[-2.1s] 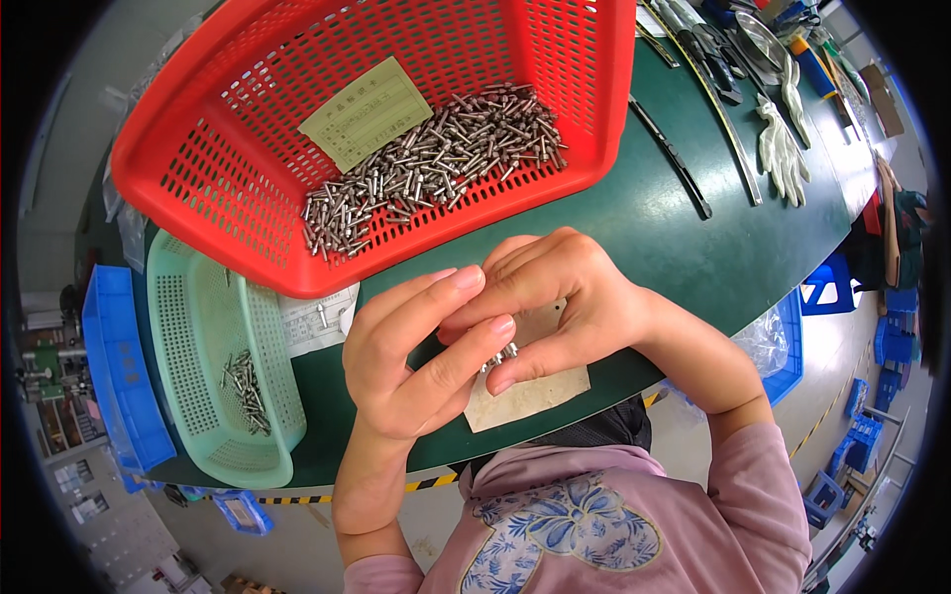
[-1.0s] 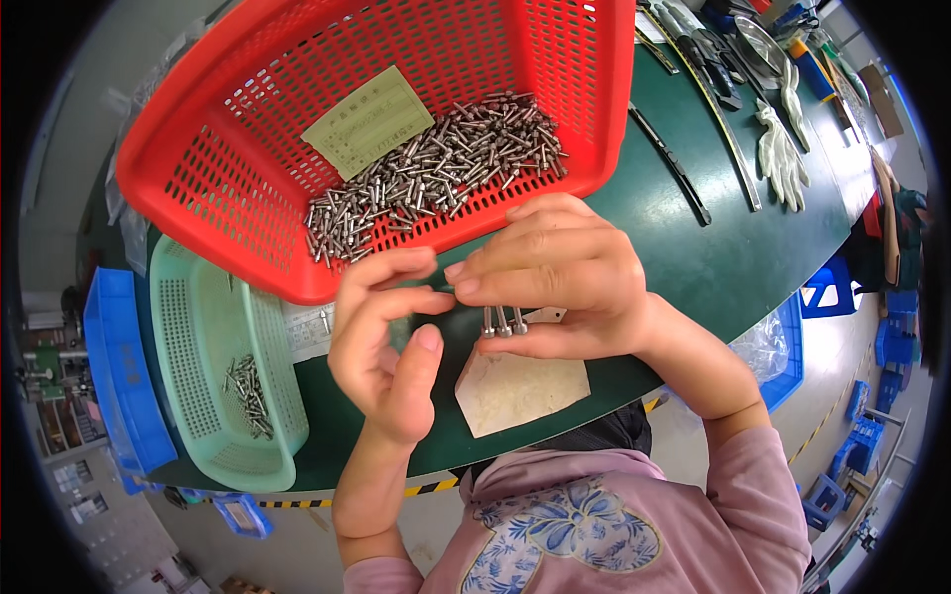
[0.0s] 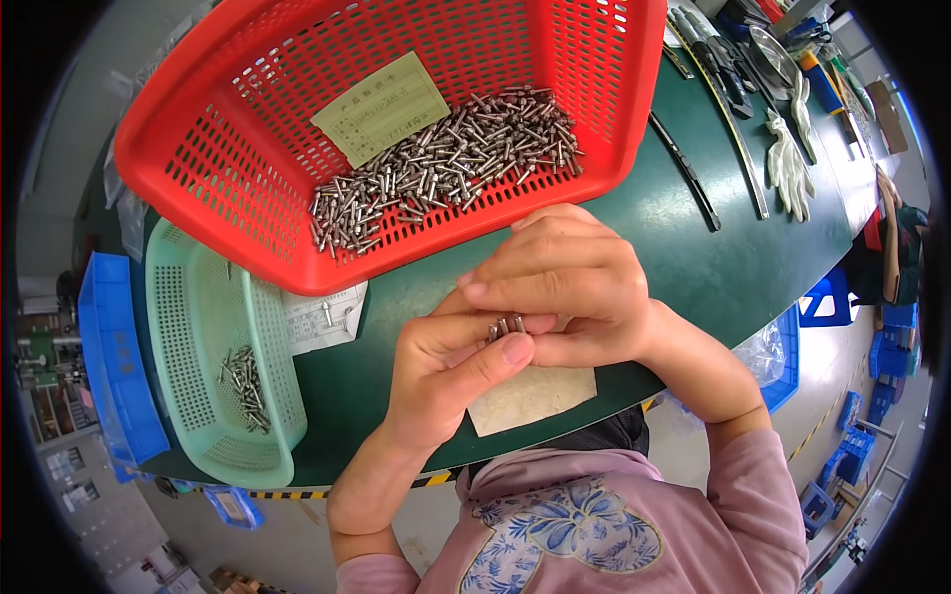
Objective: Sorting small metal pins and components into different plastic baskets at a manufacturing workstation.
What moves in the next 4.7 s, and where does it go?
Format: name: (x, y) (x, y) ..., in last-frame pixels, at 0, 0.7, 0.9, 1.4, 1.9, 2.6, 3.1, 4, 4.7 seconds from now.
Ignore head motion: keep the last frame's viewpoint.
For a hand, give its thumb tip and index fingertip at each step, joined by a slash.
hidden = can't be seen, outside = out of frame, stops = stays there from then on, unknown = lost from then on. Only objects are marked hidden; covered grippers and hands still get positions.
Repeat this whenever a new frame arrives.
small bunch of metal pins: (505, 327) (508, 332) (507, 332) (534, 370) (544, 370) (243, 403) hidden hidden hidden
left hand: (515, 345)/(542, 323) (520, 353)/(542, 326) (518, 354)/(540, 327) (530, 355)/(561, 318) (542, 352)/(559, 318) (250, 405)/(240, 388) (399, 242)/(387, 224) (400, 183)/(390, 183) (435, 260)/(449, 258)
right hand: (501, 338)/(477, 296) (508, 342)/(480, 315) (508, 343)/(480, 315) (508, 333)/(495, 242) (517, 314)/(501, 245) (511, 281)/(487, 242) (516, 238)/(528, 243) (507, 241)/(503, 229) (473, 279)/(454, 248)

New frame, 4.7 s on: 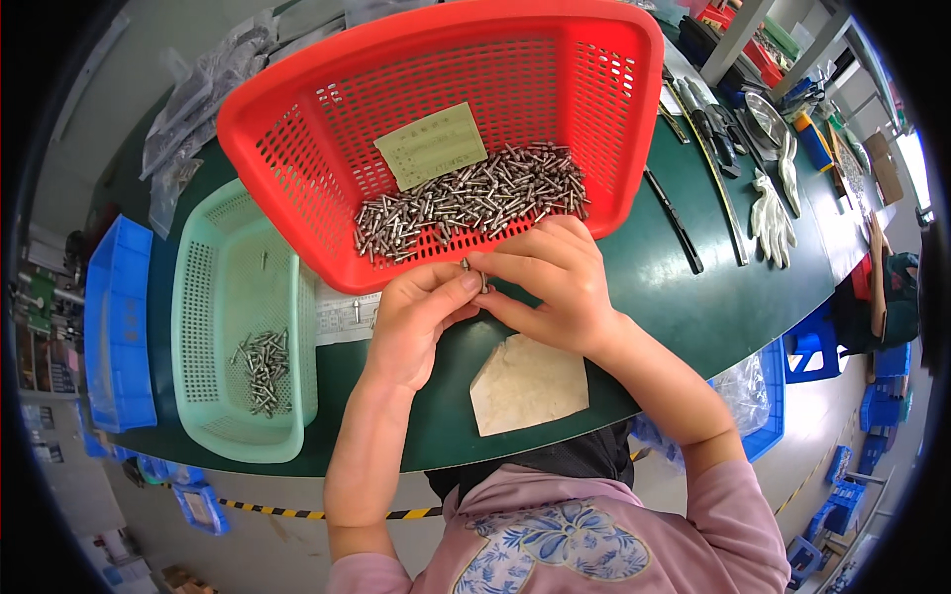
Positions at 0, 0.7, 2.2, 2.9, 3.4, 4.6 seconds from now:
small bunch of metal pins: (480, 279) (496, 315) (506, 290) (499, 291) (508, 299) (506, 354)
left hand: (460, 275)/(471, 276) (476, 307)/(483, 301) (428, 239)/(413, 247) (483, 297)/(489, 299) (478, 303)/(489, 303) (496, 341)/(523, 317)
right hand: (491, 294)/(480, 262) (507, 334)/(496, 304) (507, 309)/(507, 267) (503, 302)/(504, 263) (504, 314)/(506, 272) (506, 377)/(489, 327)

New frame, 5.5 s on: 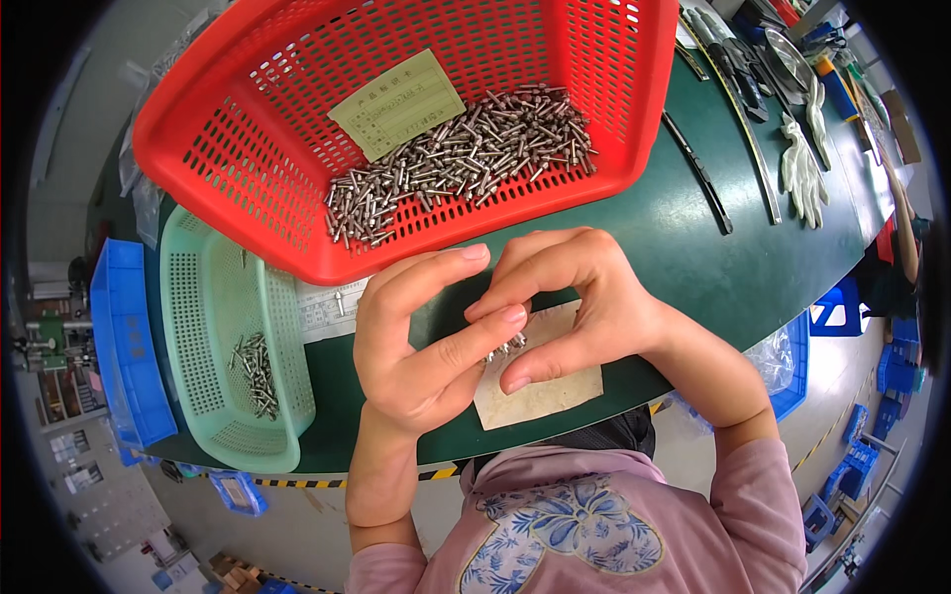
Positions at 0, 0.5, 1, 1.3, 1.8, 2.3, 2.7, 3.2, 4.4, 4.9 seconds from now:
small bunch of metal pins: (505, 346) (513, 322) (507, 321) (503, 322) (502, 324) (503, 325) (504, 329) (531, 365) hidden hidden
left hand: (498, 335)/(520, 307) (442, 297)/(464, 261) (490, 338)/(518, 317) (511, 342)/(530, 323) unknown
right hand: (504, 378)/(484, 323) (500, 347)/(501, 293) (504, 326)/(500, 287) (509, 326)/(495, 284) (510, 324)/(501, 283) (514, 325)/(500, 285) (518, 329)/(502, 285) (518, 323)/(503, 253) unknown

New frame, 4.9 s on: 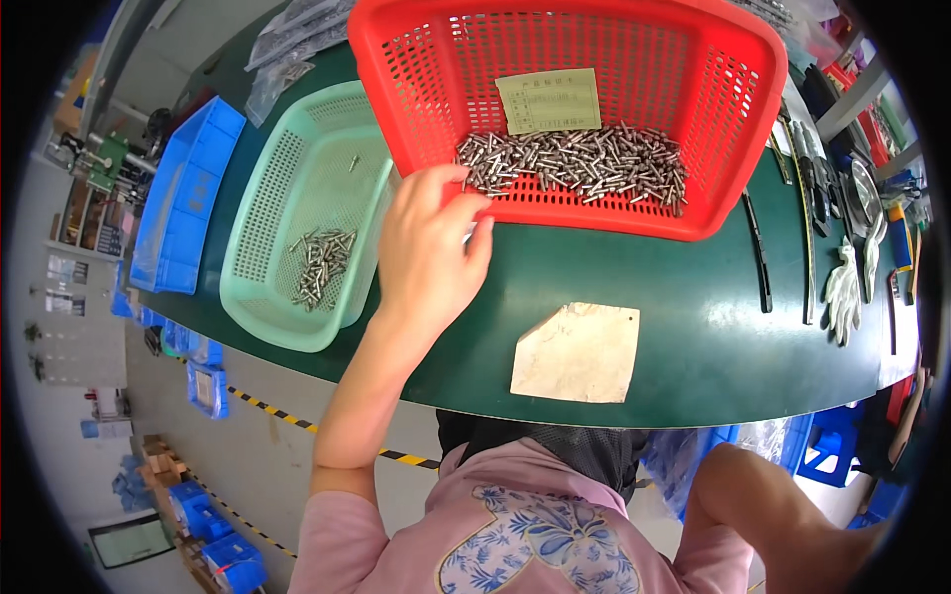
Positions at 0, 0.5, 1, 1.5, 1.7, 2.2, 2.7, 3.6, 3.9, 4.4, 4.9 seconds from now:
small bunch of metal pins: hidden hidden hidden hidden (585, 179) (542, 220) (582, 226) (577, 282) (572, 282) (569, 272) (576, 275)
left hand: (480, 222)/(478, 207) (584, 193)/(572, 184) (563, 180)/(564, 165) (557, 175)/(566, 163) (571, 184)/(567, 176) (542, 222)/(556, 225) (582, 226)/(590, 233) (570, 265)/(579, 272) (563, 267)/(574, 274) (543, 244)/(574, 268) (538, 250)/(572, 273)

